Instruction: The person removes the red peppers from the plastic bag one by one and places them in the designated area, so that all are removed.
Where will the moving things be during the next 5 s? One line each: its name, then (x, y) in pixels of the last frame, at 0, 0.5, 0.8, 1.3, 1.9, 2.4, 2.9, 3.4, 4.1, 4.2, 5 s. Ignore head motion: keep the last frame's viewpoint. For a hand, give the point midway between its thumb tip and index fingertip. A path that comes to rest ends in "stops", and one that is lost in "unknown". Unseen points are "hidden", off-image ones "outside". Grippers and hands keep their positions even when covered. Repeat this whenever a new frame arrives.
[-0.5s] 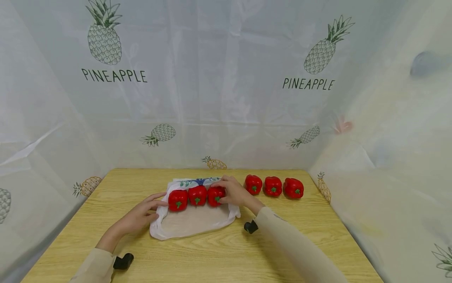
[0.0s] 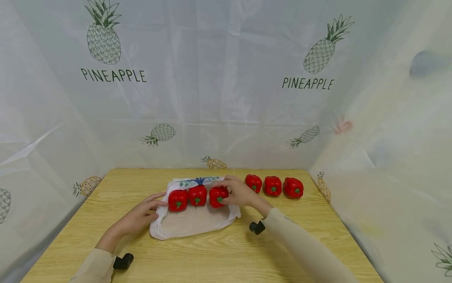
red bell pepper: (219, 197) (228, 193) (238, 195) (252, 200) (258, 205) (259, 208) stops
right hand: (216, 196) (228, 194) (238, 195) (252, 200) (260, 205) (261, 209) (260, 212) (260, 213) (264, 215) (264, 214) (244, 200)

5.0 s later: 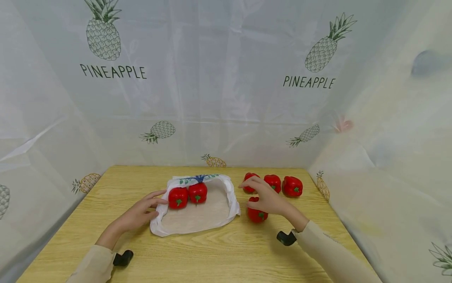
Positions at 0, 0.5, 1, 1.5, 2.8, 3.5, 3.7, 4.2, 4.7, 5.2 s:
red bell pepper: (198, 193) (198, 193) (198, 193) (198, 193) (197, 193) (199, 195) (199, 196) (203, 197) (208, 198) (216, 196)
right hand: (244, 198) (220, 193) (206, 191) (199, 193) (194, 195) (197, 198) (197, 199) (200, 199) (204, 200) (213, 198)

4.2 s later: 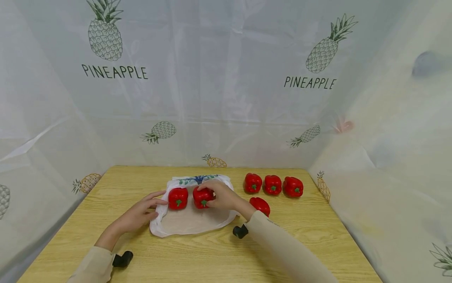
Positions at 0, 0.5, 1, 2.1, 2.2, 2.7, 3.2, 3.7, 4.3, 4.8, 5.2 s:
red bell pepper: (203, 197) (208, 198) (217, 196) (263, 192) (268, 194) (281, 199) (283, 204) (282, 207) stops
right hand: (201, 199) (205, 200) (214, 198) (264, 195) (267, 195) (281, 200) (285, 205) (284, 209) (283, 210) (284, 212) (286, 208)

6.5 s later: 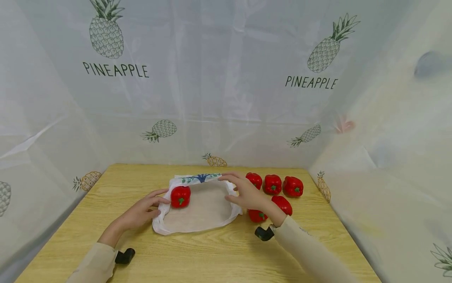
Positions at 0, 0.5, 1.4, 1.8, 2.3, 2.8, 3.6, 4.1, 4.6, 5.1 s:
red bell pepper: (181, 197) (181, 197) (181, 197) (181, 197) (181, 197) (183, 200) (190, 203) (200, 202) (211, 198) (224, 194)
right hand: (222, 190) (197, 194) (181, 197) (180, 198) (178, 197) (181, 199) (187, 203) (197, 202) (210, 197) (223, 194)

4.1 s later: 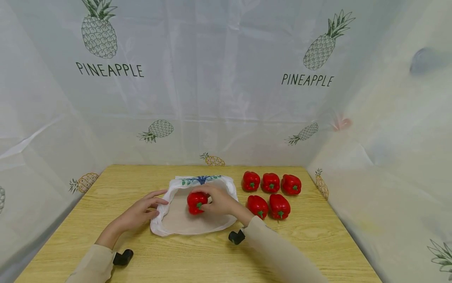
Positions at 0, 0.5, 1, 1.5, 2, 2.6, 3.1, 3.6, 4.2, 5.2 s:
red bell pepper: (197, 202) (208, 197) (221, 194) (238, 187) (258, 186) (276, 186) (292, 187) (301, 193) (303, 201) (302, 207)
right hand: (194, 202) (207, 197) (220, 193) (238, 187) (258, 187) (280, 186) (294, 187) (305, 194) (308, 202) (306, 209)

